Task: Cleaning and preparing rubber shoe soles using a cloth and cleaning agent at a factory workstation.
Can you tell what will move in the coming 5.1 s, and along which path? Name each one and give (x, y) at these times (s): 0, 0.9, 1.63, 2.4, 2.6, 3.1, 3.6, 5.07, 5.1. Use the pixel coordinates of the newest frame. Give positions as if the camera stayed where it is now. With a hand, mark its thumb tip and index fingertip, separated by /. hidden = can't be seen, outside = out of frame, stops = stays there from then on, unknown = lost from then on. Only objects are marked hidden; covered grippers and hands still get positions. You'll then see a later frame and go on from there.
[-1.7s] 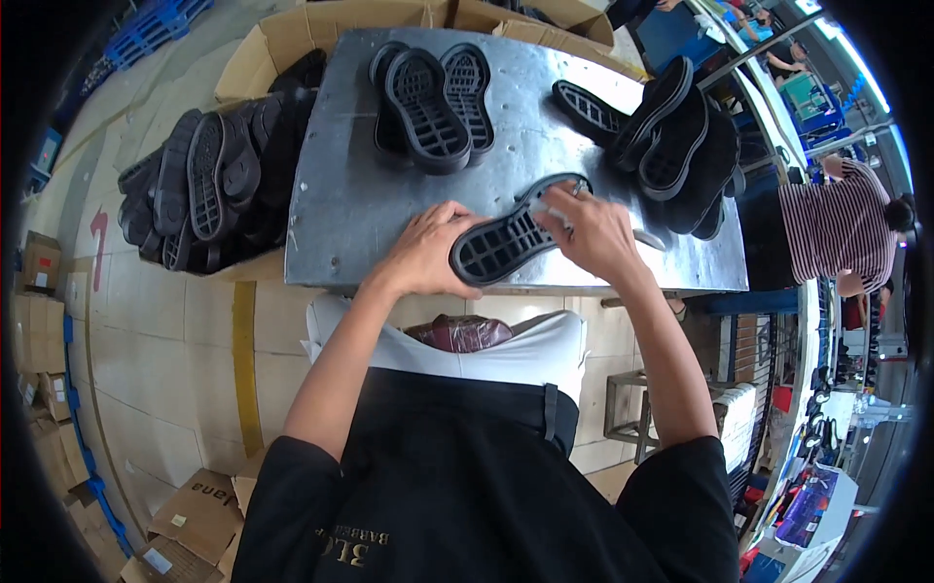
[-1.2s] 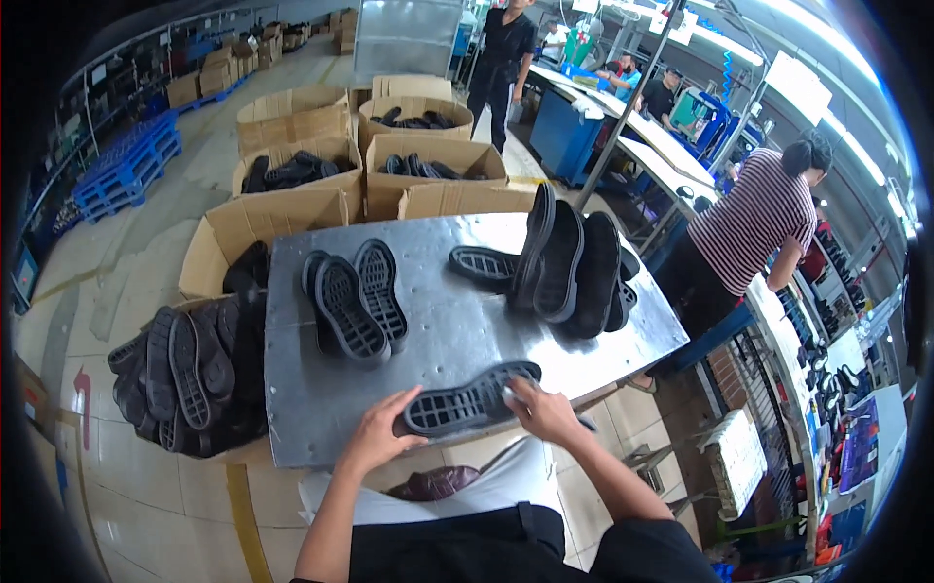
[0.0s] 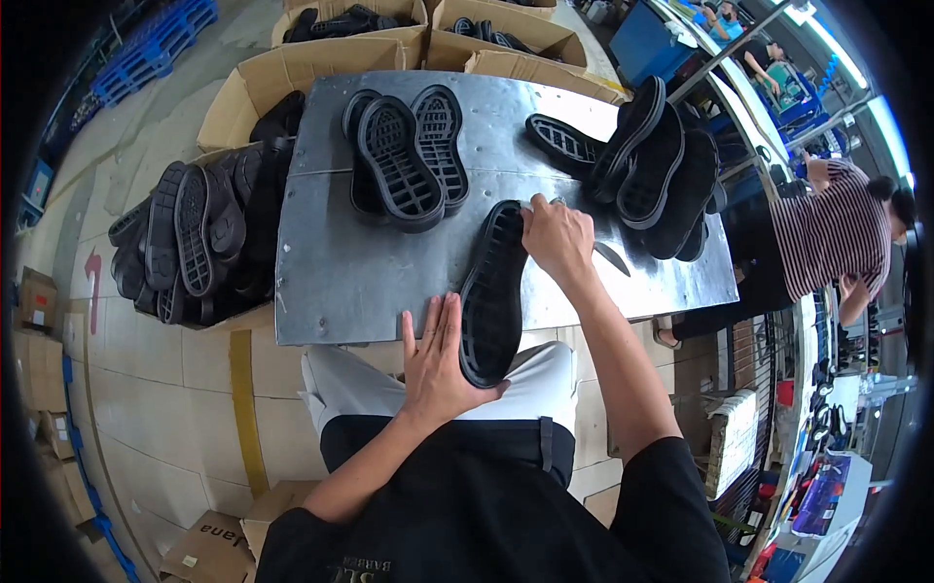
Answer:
black rubber shoe sole: (495, 293) (492, 293) (488, 296) (488, 296) (492, 272) (495, 261) (502, 264) (523, 311) (524, 317)
white-tipped metal hand tool: (574, 236) (565, 280) (555, 235) (530, 354) (569, 302) (532, 288) (511, 320) (590, 345) (591, 353)
left hand: (500, 382)/(451, 297) (501, 377)/(453, 294) (501, 376)/(451, 293) (494, 383)/(436, 277) (472, 339)/(431, 241) (480, 340)/(449, 264) (462, 331)/(445, 264) (483, 308)/(461, 278) (496, 322)/(471, 300)
right hand: (530, 214)/(540, 219) (514, 262)/(528, 260) (515, 230)/(515, 231) (486, 352)/(489, 341) (513, 279)/(524, 274) (489, 274)/(492, 273) (453, 329)/(457, 319) (559, 326)/(566, 319) (553, 335)/(560, 329)

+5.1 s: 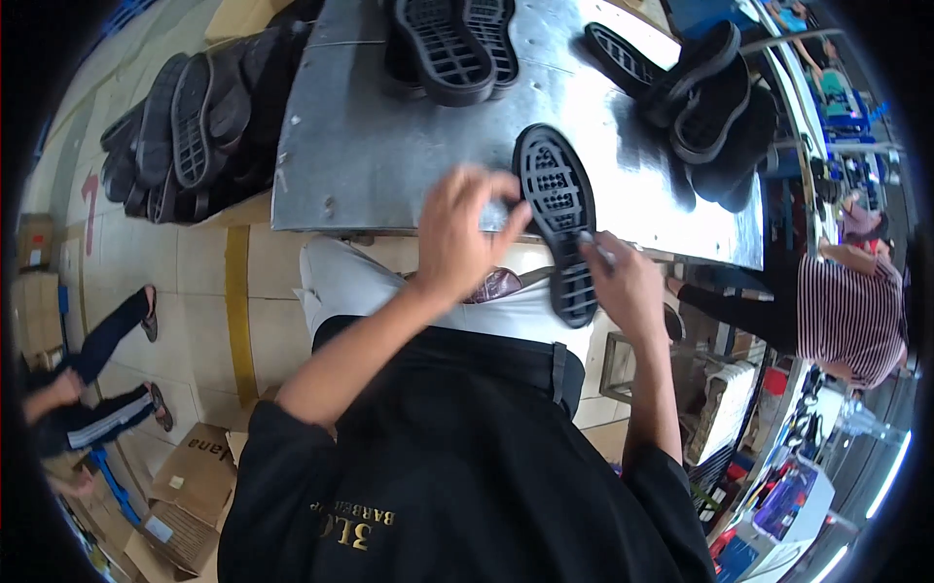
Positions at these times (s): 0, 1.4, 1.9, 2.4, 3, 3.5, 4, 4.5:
black rubber shoe sole: (560, 222) (537, 240) (574, 138) (497, 34) stops
black rubber shoe sole: (692, 70) (692, 70) (692, 70) (692, 70) (659, 58) (537, 223) (541, 228) (540, 230)
black rubber shoe sole: (444, 42) (444, 42) (444, 42) (408, 5) (397, 22) stops
white-tipped metal hand tool: (625, 277) (573, 185) (647, 181) (646, 72) (696, 77) (633, 173) (632, 178) (610, 199)
left hand: (531, 220)/(506, 191) (504, 220)/(560, 250) (571, 196)/(570, 183) (405, 80)/(374, 46) (424, 184)/(403, 144) (483, 228)/(545, 249) (499, 230)/(556, 253) (502, 225)/(556, 253)
right hand: (587, 248)/(595, 244) (507, 161)/(524, 161) (606, 170)/(617, 142) (619, 57)/(654, 50) (677, 64)/(692, 72) (593, 157)/(617, 145) (589, 152)/(598, 158) (570, 180)/(570, 178)

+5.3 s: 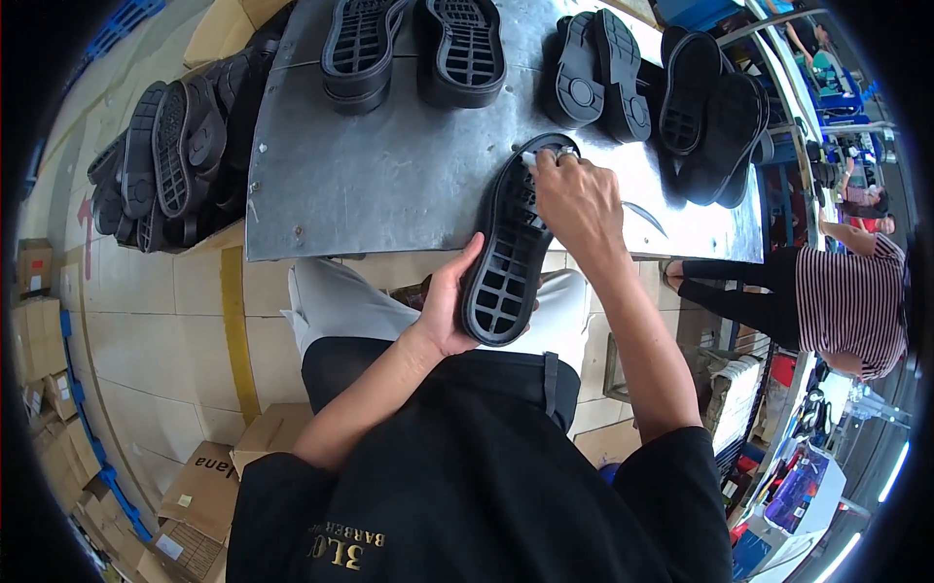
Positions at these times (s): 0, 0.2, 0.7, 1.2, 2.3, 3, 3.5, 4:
black rubber shoe sole: (512, 243) (510, 242) (515, 240) (513, 237) (512, 172) (526, 199) (524, 229) (522, 232)
white-tipped metal hand tool: (595, 189) (580, 221) (574, 282) (572, 338) (521, 180) (609, 208) (613, 223) (611, 164)
left hand: (476, 232)/(533, 259) (472, 236)/(526, 258) (469, 235)/(519, 251) (469, 219)/(528, 248) (450, 206)/(443, 140) (460, 210)/(469, 134) (442, 272)/(456, 288) (475, 219)/(544, 239)
right hand: (551, 178)/(552, 166) (532, 206)/(534, 191) (508, 261)/(523, 245) (522, 337)/(515, 313) (476, 169)/(480, 147) (561, 189)/(571, 177) (572, 190)/(585, 196) (560, 136)/(571, 136)

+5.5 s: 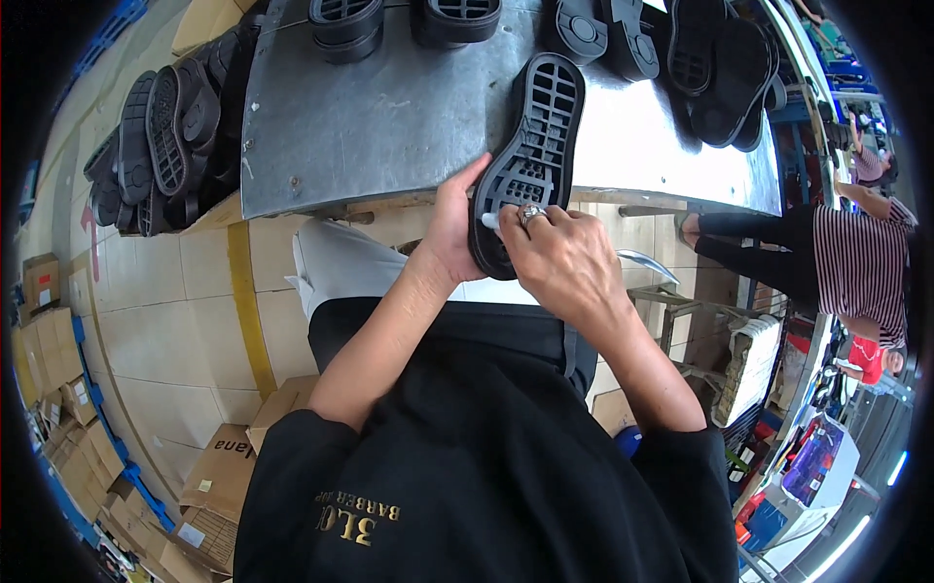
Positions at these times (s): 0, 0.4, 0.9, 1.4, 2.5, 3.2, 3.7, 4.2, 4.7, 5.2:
black rubber shoe sole: (531, 163) (529, 153) (494, 218) outside outside stops
black rubber shoe sole: (629, 29) (629, 29) (629, 29) (629, 29) (622, 14) (548, 119) (536, 141) (519, 201) stops
white-tipped metal hand tool: (581, 246) (602, 258) (634, 177) outside (644, 64) (559, 263) (564, 270) (613, 164) (585, 127) (595, 129)
left hand: (487, 158)/(543, 167) (489, 142)/(554, 154) (445, 178)/(483, 239) (309, 27)/(284, 2) (351, 75)/(314, 50) (363, 101)/(332, 78) (483, 161)/(562, 201) (479, 232)/(544, 249) (475, 228)/(538, 248) (482, 230)/(544, 241)
right hand: (523, 237)/(518, 209) (542, 271)/(531, 242) (572, 213)/(548, 148) outside (611, 46)/(644, 41) (564, 212)/(522, 233) (530, 248)/(529, 290) (556, 134)/(574, 135) (541, 107)/(548, 111) (554, 109)/(555, 109)

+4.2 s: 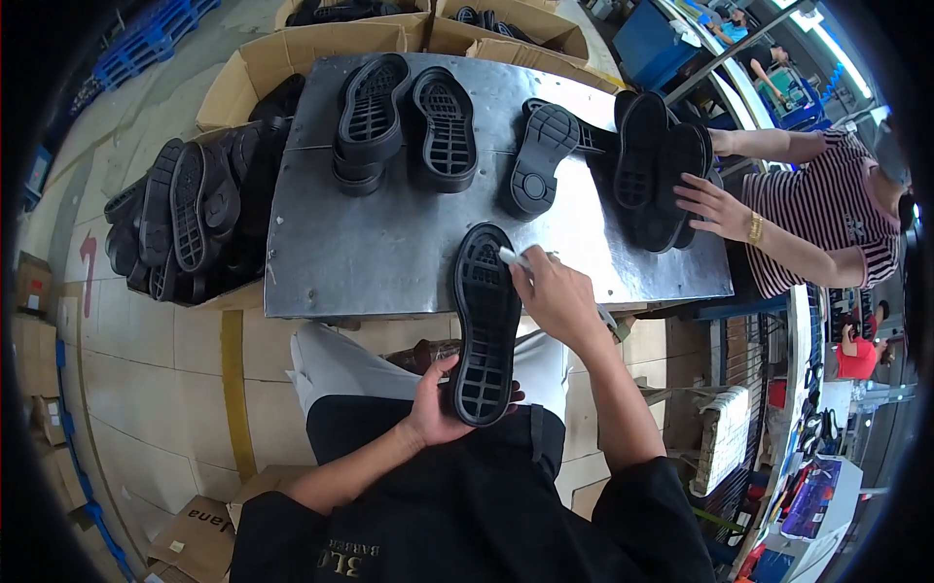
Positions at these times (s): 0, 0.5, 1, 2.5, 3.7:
black rubber shoe sole: (485, 325) (481, 325) (484, 326) (463, 287) (469, 293)
white-tipped metal hand tool: (560, 289) (538, 258) (546, 260) outside hidden
left hand: (453, 350)/(507, 362) (450, 347)/(501, 361) (456, 348)/(505, 356) (428, 286)/(473, 318) (431, 304)/(479, 328)
right hand: (514, 268)/(530, 267) (503, 244)/(509, 247) (513, 245)/(515, 245) outside (517, 476)/(524, 470)

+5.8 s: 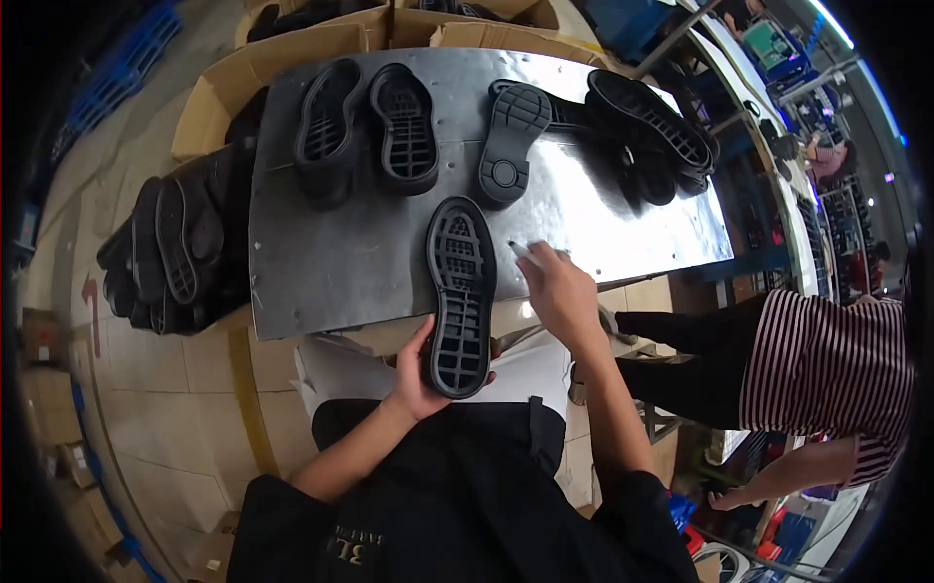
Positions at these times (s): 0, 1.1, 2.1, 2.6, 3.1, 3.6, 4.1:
white-tipped metal hand tool: (555, 277) (501, 235) (516, 202) (514, 207) (507, 252) (510, 314) (511, 351)
left hand: (428, 315)/(479, 321) (427, 312)/(476, 316) (416, 306)/(468, 313) (419, 303)/(464, 309) (420, 303)/(459, 312) (419, 305)/(457, 308) (419, 296)/(460, 301)
right hand: (523, 263)/(533, 256) (460, 232)/(462, 228) (461, 210)/(470, 203) (459, 212)/(471, 210) (450, 260)/(460, 257) (456, 311)/(459, 300) (457, 355)/(460, 344)

